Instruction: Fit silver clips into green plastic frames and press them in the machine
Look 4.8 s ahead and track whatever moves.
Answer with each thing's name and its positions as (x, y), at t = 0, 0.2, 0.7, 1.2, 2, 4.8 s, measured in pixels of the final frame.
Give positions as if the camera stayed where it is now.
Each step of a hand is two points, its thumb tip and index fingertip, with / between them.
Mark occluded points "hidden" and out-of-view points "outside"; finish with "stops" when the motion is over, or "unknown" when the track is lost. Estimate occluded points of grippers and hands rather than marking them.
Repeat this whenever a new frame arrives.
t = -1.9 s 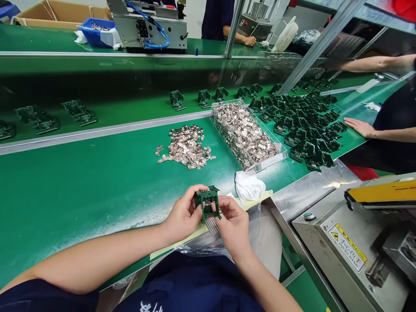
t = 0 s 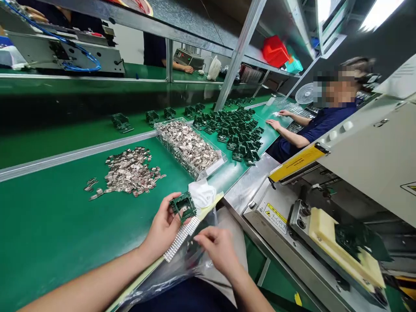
green plastic frame: (183, 206) (184, 205) (189, 212) (198, 217) (321, 275) hidden
left hand: (185, 207)/(181, 195) (184, 210)/(181, 196) (185, 219)/(186, 201) (195, 224)/(194, 204) (303, 265)/(314, 243) (84, 129)/(52, 113)
right hand: (196, 236)/(196, 242) (201, 221)/(197, 219) (189, 214)/(189, 222) (198, 220)/(207, 222) (312, 292)/(334, 262) (196, 201)/(189, 197)

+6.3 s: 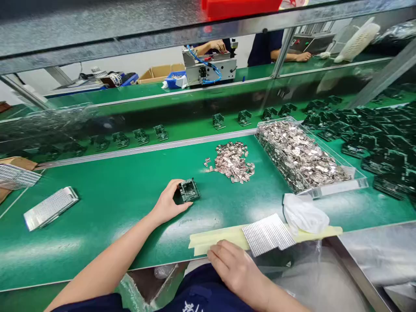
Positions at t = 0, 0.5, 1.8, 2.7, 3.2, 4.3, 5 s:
green plastic frame: (188, 191) (265, 218) (266, 232) (290, 225) (289, 225) (299, 233) (303, 235)
left hand: (193, 203)/(187, 184) (267, 235)/(261, 206) (266, 236)/(265, 220) (293, 231)/(283, 211) (290, 229)/(283, 211) (289, 230)/(290, 216) (289, 235)/(293, 220)
right hand: (216, 260)/(205, 257) (276, 231)/(275, 232) (270, 234)/(275, 239) (283, 250)/(274, 255) (282, 253)/(273, 258) (300, 263)/(293, 261) (303, 235)/(301, 244)

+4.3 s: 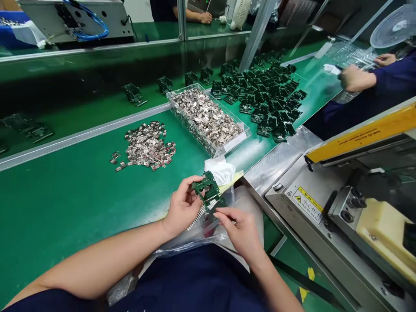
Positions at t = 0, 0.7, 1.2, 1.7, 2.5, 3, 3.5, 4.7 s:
green plastic frame: (410, 238) (410, 238) (410, 238) outside (269, 211) (267, 202) (126, 98) (136, 97)
green plastic frame: (209, 192) (213, 192) (225, 201) outside (414, 232) stops
green plastic frame: (29, 127) (29, 127) (29, 127) (29, 127) (29, 127) (29, 127) (29, 127) (99, 192)
left hand: (203, 193)/(202, 180) (203, 197)/(205, 183) (224, 208)/(226, 191) outside (278, 236)/(289, 210) (264, 218)/(285, 199) (132, 99)/(114, 88) (120, 201)/(79, 174)
right hand: (216, 213)/(213, 213) (210, 193)/(210, 201) (236, 224)/(245, 192) outside unknown

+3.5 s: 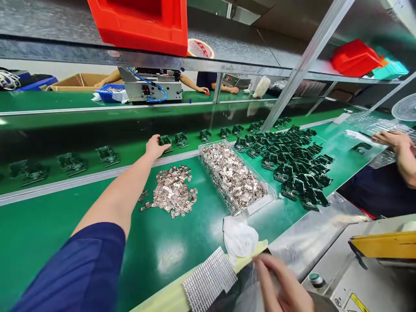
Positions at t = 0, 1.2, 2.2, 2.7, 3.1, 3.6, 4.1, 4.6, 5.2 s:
green plastic frame: (165, 142) (175, 144) stops
green plastic frame: (107, 156) (118, 234) (206, 247) (207, 256) (204, 260) (219, 258) (219, 251) (220, 254) (223, 258)
small silver clip: hidden (184, 210) (219, 257) hidden hidden hidden hidden hidden hidden
left hand: (171, 146)/(160, 137) (133, 250)/(112, 211) (209, 273)/(200, 239) (206, 268)/(202, 249) (206, 265)/(201, 250) (223, 271)/(218, 251) (222, 265)/(218, 245) (222, 265)/(220, 246) (221, 267)/(220, 249)
right hand: (258, 268)/(254, 262) (186, 207)/(189, 211) (224, 261)/(220, 261) (216, 263)/(214, 264) (209, 264)/(214, 265) (240, 293)/(236, 290) (221, 290)/(214, 306) (241, 304)/(234, 302) (241, 288)/(237, 289)

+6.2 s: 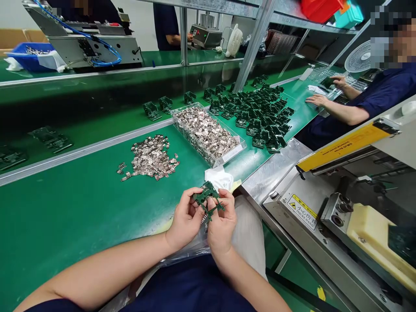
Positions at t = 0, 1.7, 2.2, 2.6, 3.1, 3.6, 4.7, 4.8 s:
green plastic frame: (402, 243) (279, 226) (271, 216) (134, 110) (144, 113) stops
green plastic frame: (209, 198) (404, 240) stops
green plastic frame: (51, 139) (51, 139) (51, 139) (51, 139) (51, 139) (35, 111) (127, 187) (150, 181)
left hand: (206, 205)/(202, 193) (276, 236)/(288, 217) (269, 231)/(283, 210) (142, 110)/(128, 102) (96, 120)/(71, 104) (75, 128)/(68, 122) (150, 197)/(135, 184) (170, 193)/(155, 183)
right hand: (211, 201)/(212, 205) outside unknown

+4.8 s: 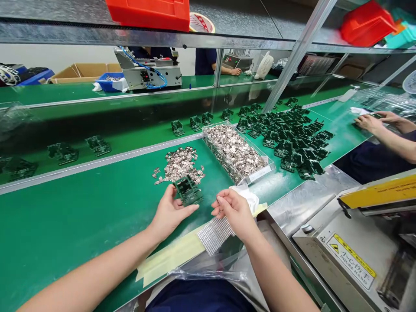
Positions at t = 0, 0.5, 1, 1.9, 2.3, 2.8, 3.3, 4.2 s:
green plastic frame: (187, 191) (223, 210) (225, 216) (234, 231) (235, 210) (236, 207) (237, 209) (265, 235)
left hand: (199, 205)/(185, 192) (226, 226)/(218, 203) (221, 220)/(220, 206) (236, 231)/(231, 216) (240, 214)/(231, 200) (241, 212)/(231, 199) (240, 212)/(234, 200) (260, 236)/(265, 220)
right hand: (216, 195)/(216, 198) (233, 216)/(230, 218) (227, 218)/(226, 221) (245, 234)/(245, 234) (232, 233)/(227, 243) (229, 237)/(224, 250) (247, 229)/(245, 232) (270, 256)/(286, 224)

